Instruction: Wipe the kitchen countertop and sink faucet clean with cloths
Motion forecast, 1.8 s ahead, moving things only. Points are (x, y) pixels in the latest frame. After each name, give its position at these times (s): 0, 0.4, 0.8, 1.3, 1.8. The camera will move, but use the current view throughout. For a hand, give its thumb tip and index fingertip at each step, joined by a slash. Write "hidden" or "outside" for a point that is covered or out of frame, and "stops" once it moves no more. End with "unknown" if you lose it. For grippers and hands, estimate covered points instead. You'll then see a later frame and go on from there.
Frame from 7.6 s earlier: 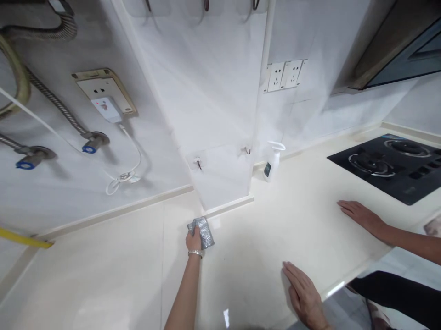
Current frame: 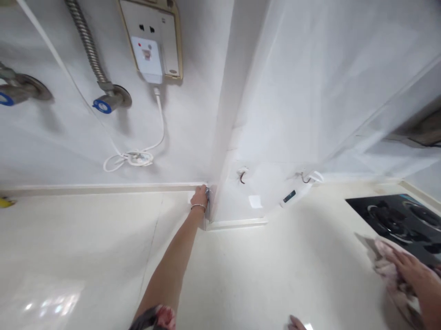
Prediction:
silver-grey scouring cloth: (207, 195) (208, 211) (209, 225) (198, 248) (199, 239)
left hand: (205, 192)/(207, 190) (205, 214)/(207, 212) (206, 227)/(209, 227) (201, 233)/(197, 239) (202, 229)/(200, 228)

